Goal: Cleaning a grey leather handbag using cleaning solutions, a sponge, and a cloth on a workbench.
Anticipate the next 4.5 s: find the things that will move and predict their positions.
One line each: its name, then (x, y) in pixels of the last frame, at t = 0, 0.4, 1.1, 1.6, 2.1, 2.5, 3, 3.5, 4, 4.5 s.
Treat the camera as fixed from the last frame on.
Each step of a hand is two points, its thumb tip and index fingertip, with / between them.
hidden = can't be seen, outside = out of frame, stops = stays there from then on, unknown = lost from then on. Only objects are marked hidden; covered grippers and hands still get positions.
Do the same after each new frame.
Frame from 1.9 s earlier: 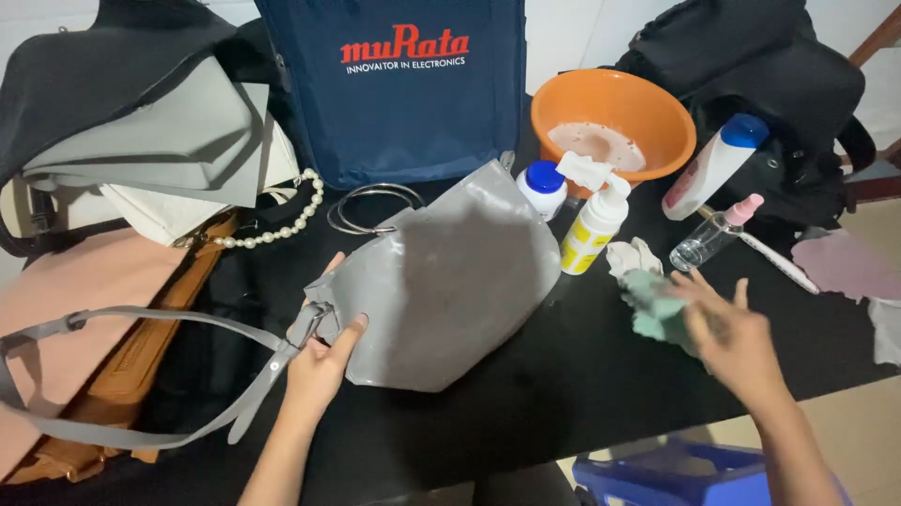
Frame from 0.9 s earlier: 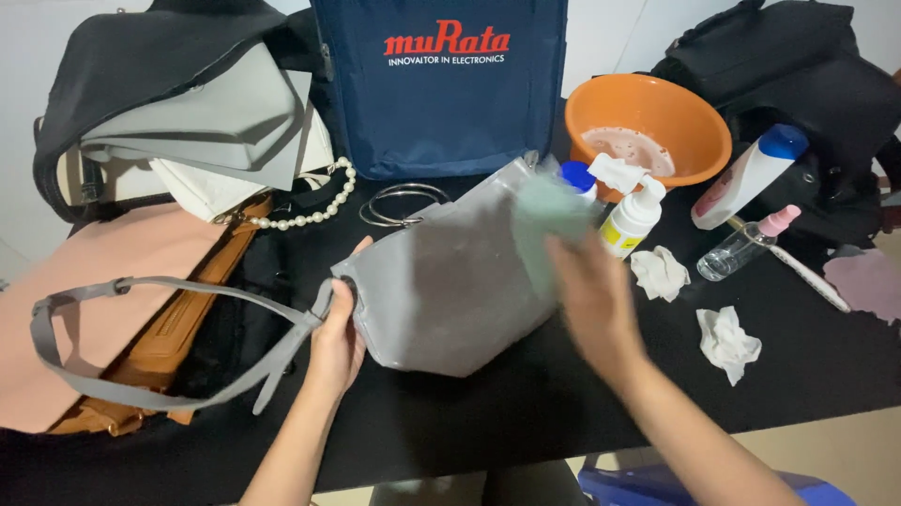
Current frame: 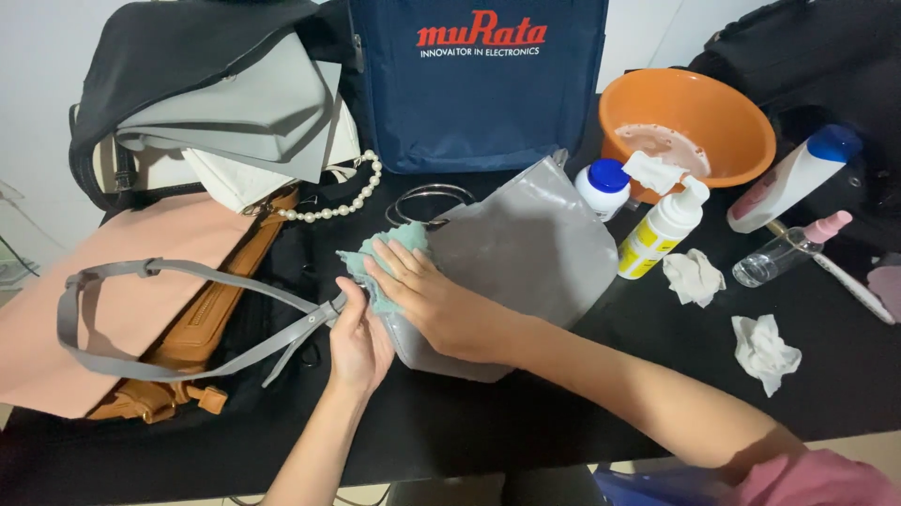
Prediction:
grey leather handbag: (493, 274) (495, 272) (501, 274) (502, 276) (506, 279) (500, 279) (494, 285) (506, 298) (514, 305) (513, 304)
mint green cloth: (387, 263) (398, 290) (430, 344) (479, 371) (564, 360) (647, 316) (445, 213) (448, 253) (462, 272) (487, 306)
left hand: (334, 270)/(387, 247) (338, 273)/(390, 239) (340, 272)/(402, 246) (341, 271)/(407, 249) (343, 270)/(411, 249) (419, 292)/(407, 237) (405, 285)/(400, 241) (417, 285)/(413, 256) (419, 300)/(420, 245) (417, 301)/(420, 246)
right hand: (405, 302)/(366, 269) (412, 337)/(379, 298) (449, 394)/(413, 363) (509, 412)/(468, 403) (597, 397)/(552, 388) (664, 293)/(645, 304) (466, 236)/(425, 211) (453, 299)/(422, 261) (473, 317)/(435, 278) (498, 348)/(461, 317)

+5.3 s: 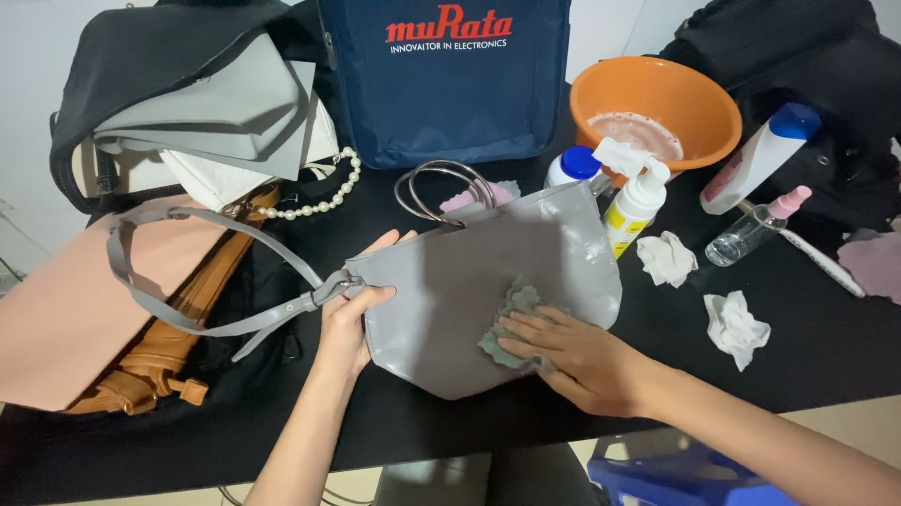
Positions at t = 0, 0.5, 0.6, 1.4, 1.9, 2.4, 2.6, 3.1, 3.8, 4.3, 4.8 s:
grey leather handbag: (486, 288) (485, 289) (481, 287) (440, 279) stops
mint green cloth: (518, 329) (569, 344) (584, 345) (444, 209) (461, 239) (498, 271) (517, 276) (586, 288) (520, 188) (528, 211) (550, 239)
left hand: (393, 292)/(395, 233) (391, 291)/(393, 233) (388, 290)/(390, 234) (350, 289)/(348, 228) (352, 289)/(349, 233) (354, 290)/(350, 234) (354, 290)/(348, 233) (355, 293)/(351, 234) stops
right hand: (545, 367)/(501, 343) (602, 384)/(551, 356) (622, 387)/(567, 362) (470, 226)/(434, 202) (468, 275)/(446, 241) (517, 306)/(483, 281) (545, 311)/(507, 287) (625, 319)/(575, 301) (531, 233)/(498, 187) (532, 248)/(506, 214) (560, 273)/(532, 239)

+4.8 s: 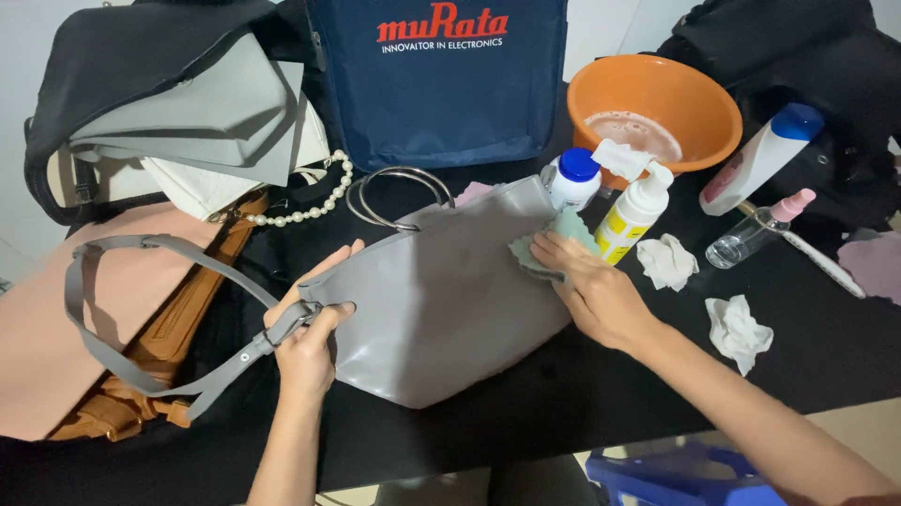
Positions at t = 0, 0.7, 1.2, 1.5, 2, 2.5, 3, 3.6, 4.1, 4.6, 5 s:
grey leather handbag: (448, 292) (450, 299) (449, 295) (447, 287) (450, 286) (443, 285) (449, 279) (450, 285) (448, 286) (430, 283) (432, 275)
mint green cloth: (553, 245) (520, 333) (390, 378) (398, 366) (434, 359) (575, 241) (335, 264) (381, 347) (475, 356) (445, 222) (337, 299)
left hand: (355, 305)/(346, 252) (352, 309)/(348, 255) (351, 306)/(347, 256) (354, 304)/(348, 255) (348, 296)/(342, 248) (344, 280)/(343, 244) (277, 267)/(324, 264) (262, 293)/(346, 249) (258, 293)/(344, 258) (247, 268)/(313, 245) (234, 290)/(326, 246)
right hand: (563, 280)/(534, 245) (502, 377)/(492, 323) (383, 446)/(347, 386) (378, 439)/(384, 416) (423, 429)/(405, 377) (547, 272)/(550, 231) (295, 374)/(293, 269) (391, 447)/(352, 379) (507, 394)/(471, 387) (419, 269)/(408, 246) (315, 400)/(296, 321)

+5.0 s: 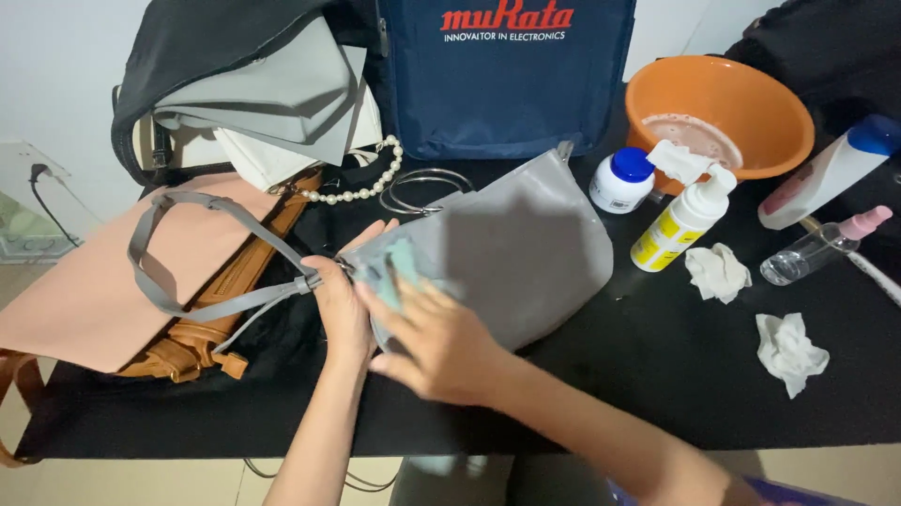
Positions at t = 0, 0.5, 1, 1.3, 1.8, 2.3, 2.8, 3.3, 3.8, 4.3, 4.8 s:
grey leather handbag: (486, 261) (489, 263) (495, 266) (498, 268) (496, 271) (493, 276) (499, 279) (492, 273) (488, 274) (496, 272) (485, 276)
mint green cloth: (394, 275) (393, 267) (414, 270) (453, 302) (433, 305) (599, 270) (519, 326) (498, 304) (600, 247) (479, 255) (568, 179)
left hand: (303, 257)/(384, 224) (309, 254)/(371, 229) (309, 263)/(387, 238) (313, 261)/(395, 237) (393, 263)/(388, 233) (415, 275)/(403, 235) (427, 295)/(415, 233) (419, 303)/(412, 228) (425, 300)/(414, 236) (418, 300)/(410, 230) (413, 296)/(402, 227)
right hand: (367, 369)/(355, 292) (357, 351)/(346, 276) (366, 343)/(360, 273) (436, 371)/(426, 320) (380, 384)/(392, 309) (568, 309)/(565, 273) (508, 391)/(490, 340) (451, 369)/(459, 303) (549, 266)/(586, 230) (460, 314)/(454, 271) (561, 203)/(566, 160)

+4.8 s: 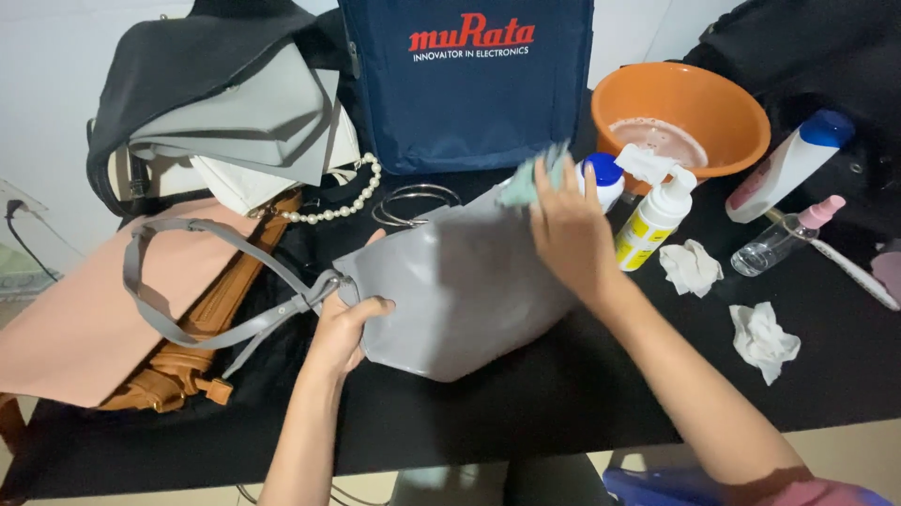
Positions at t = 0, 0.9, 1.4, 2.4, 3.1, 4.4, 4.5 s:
mint green cloth: (535, 180) (483, 232) (521, 178) (544, 277) (579, 273) (487, 251) (492, 245)
left hand: (391, 302)/(378, 236) (389, 295)/(380, 248) (392, 296)/(381, 249) (388, 303)/(382, 240) (391, 307)/(384, 241) (386, 280)/(385, 240) (379, 277)/(383, 240)
right hand: (530, 204)/(532, 162) (488, 265)/(461, 254) (525, 208)/(503, 180) (552, 307)/(543, 277) (575, 310)/(567, 286) (442, 307)/(467, 249) (440, 302)/(469, 239)

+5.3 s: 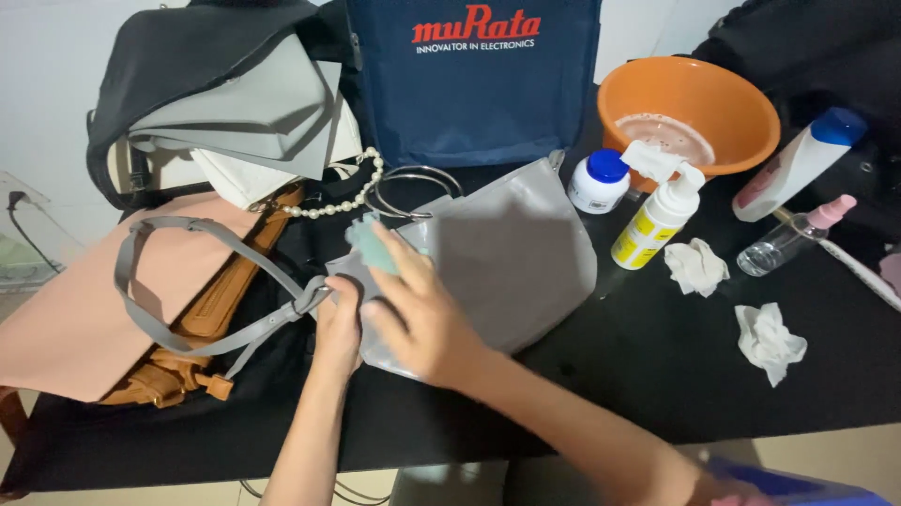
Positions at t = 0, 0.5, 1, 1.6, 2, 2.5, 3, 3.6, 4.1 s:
mint green cloth: (373, 246) (468, 228) (497, 257) (533, 230) (384, 188) (385, 272) (402, 315) (492, 332) (511, 231)
left hand: (333, 255)/(346, 238) (328, 265)/(363, 227) (326, 267)/(365, 227) (326, 264)/(364, 226) (315, 265)/(368, 225) (285, 236)/(341, 221) (301, 270)/(366, 227) (321, 276)/(367, 228) (378, 272)/(375, 230)
right hand: (365, 302)/(360, 261) (478, 211)/(470, 181) (507, 226)/(543, 162) (538, 181)/(536, 198) (358, 259)/(367, 213) (350, 354)/(334, 290) (378, 379)/(350, 326) (487, 379)/(450, 346) (474, 238)/(492, 201)

